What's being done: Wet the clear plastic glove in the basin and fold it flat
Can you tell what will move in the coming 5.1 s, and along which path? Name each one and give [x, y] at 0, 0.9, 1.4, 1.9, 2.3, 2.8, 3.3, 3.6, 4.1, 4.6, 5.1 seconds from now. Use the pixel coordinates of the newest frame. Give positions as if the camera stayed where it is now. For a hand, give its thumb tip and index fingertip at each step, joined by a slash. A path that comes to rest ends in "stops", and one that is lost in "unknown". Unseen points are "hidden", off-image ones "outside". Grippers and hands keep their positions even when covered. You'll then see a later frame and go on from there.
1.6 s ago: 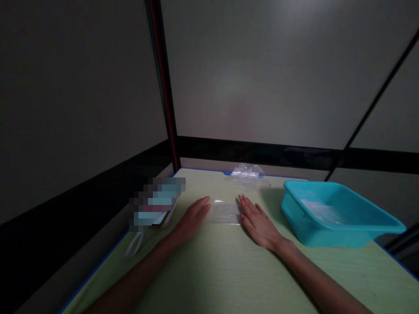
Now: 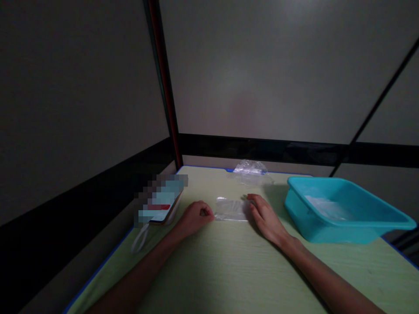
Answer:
folded clear plastic glove: [232, 209] [231, 209] [230, 209] [231, 208] [232, 207] [235, 208] [234, 209] [232, 208] [237, 210] [237, 211] [233, 220]
left hand: [211, 217]/[212, 218] [211, 214]/[212, 205] [210, 214]/[212, 200] [207, 213]/[206, 196] [239, 211]/[241, 199] [248, 217]/[238, 199] [238, 216]/[229, 198] [233, 215]/[224, 198] [227, 210]/[227, 199] [225, 210]/[228, 202] [223, 211]/[226, 200]
right hand: [252, 205]/[245, 200] [242, 216]/[236, 201] [239, 220]/[238, 202] unknown

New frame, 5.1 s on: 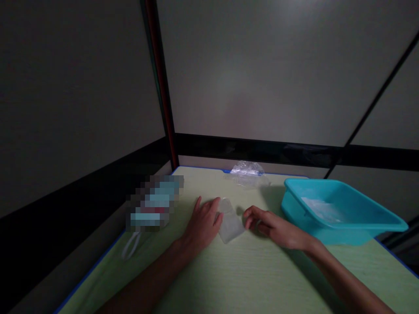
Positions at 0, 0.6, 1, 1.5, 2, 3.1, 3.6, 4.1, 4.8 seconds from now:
folded clear plastic glove: [230, 222] [226, 220] [227, 218] [226, 217] [227, 217] [235, 228] stops
left hand: [220, 214]/[223, 202] [238, 255]/[251, 229] [240, 262]/[247, 228] unknown
right hand: [258, 228]/[245, 224] [255, 223]/[247, 226] [255, 222]/[248, 224] [240, 238]/[248, 235] [242, 238]/[254, 237] [239, 234]/[235, 209] [240, 235]/[234, 211] [251, 238]/[245, 240] [255, 250]/[257, 256]

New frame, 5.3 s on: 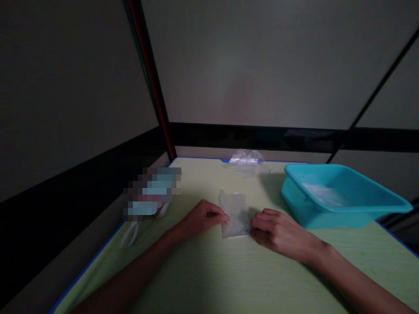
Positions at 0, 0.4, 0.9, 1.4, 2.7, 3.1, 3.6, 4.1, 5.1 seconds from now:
folded clear plastic glove: [234, 215] [234, 211] [235, 205] [234, 203] [233, 203] [233, 202] [230, 201] [227, 202] [233, 208]
left hand: [227, 217]/[231, 224] [227, 218]/[232, 223] [222, 210]/[225, 217] [223, 208]/[223, 210] [224, 208]/[218, 201] [224, 209]/[217, 201] [224, 207]/[217, 201] [219, 202]/[222, 197] [243, 222]/[235, 198]
right hand: [254, 233]/[258, 239] [255, 230]/[247, 230] [255, 217]/[255, 222] [245, 196]/[246, 198] [242, 200]/[246, 194] [243, 195]/[247, 192] [227, 223]/[227, 196] [231, 217]/[229, 194] [234, 217]/[231, 198]

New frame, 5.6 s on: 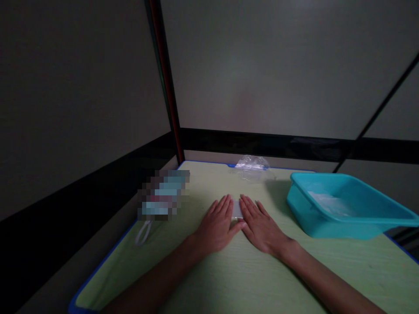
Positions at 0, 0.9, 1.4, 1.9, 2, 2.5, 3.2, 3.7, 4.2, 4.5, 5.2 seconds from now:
folded clear plastic glove: [236, 209] [238, 213] [237, 213] [238, 213] [237, 212] [240, 208] [239, 208] [248, 213] [241, 209] [247, 194] [227, 209]
left hand: [245, 224]/[235, 202] [250, 231]/[240, 202] [249, 232]/[240, 203] [251, 235]/[240, 204] [249, 234]/[240, 204] [240, 229]/[241, 203] [233, 218]/[240, 203] [241, 218]/[240, 204] [238, 208]/[232, 195] [230, 197]/[234, 198] [224, 194]/[238, 193]

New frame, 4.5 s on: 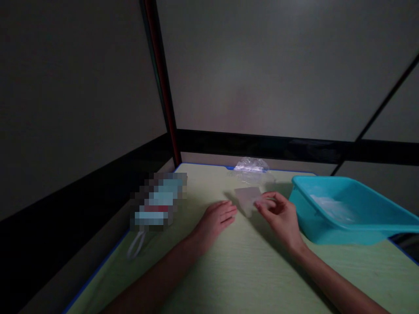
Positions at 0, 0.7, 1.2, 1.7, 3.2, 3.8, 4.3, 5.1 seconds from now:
folded clear plastic glove: [249, 200] [228, 216] [236, 226] [250, 204] [343, 211] [336, 232] [332, 229] [330, 233]
teal plastic basin: [350, 209] [350, 209] [350, 209] [350, 209] [347, 219] [345, 225] [342, 223] [342, 219]
left hand: [230, 203]/[234, 203] [224, 200]/[238, 198] [236, 206]/[246, 203] [256, 195]/[260, 195] [304, 207]/[299, 204] [301, 212]/[298, 206] [299, 212]/[295, 205] [297, 209]/[293, 204]
right hand: [255, 206]/[258, 202] [251, 211]/[247, 201] [243, 209]/[240, 216] [267, 185]/[261, 192] [343, 192]/[345, 198] [334, 226]/[324, 226] [336, 233]/[321, 225] [344, 230]/[326, 221]

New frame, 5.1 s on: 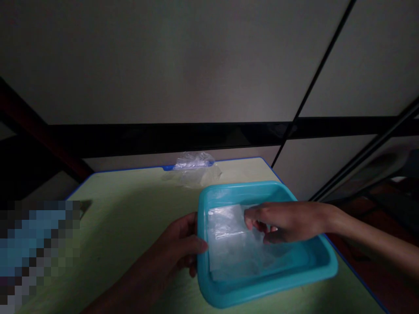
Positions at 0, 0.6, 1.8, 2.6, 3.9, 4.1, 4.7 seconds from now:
folded clear plastic glove: [262, 240] [258, 236] [268, 210] stops
teal plastic basin: [262, 242] [260, 239] [275, 213] [272, 224] stops
loose clear plastic glove: [194, 175] [194, 175] [194, 175] [192, 176] [159, 188] [132, 228] [165, 278]
small clear plastic packet: [193, 161] [193, 161] [193, 161] [193, 161] [141, 179] stops
left hand: [210, 243]/[217, 225] [210, 243]/[214, 229] [226, 219]/[217, 212] [127, 251]/[129, 239] [120, 247]/[122, 239] [121, 242]/[121, 230] [131, 247]/[124, 225]
right hand: [269, 244]/[253, 236] [268, 260]/[239, 225] [246, 177]/[245, 183] [189, 180]/[194, 175] [165, 187]/[167, 189] [146, 240]/[149, 244] [176, 249]/[173, 228]

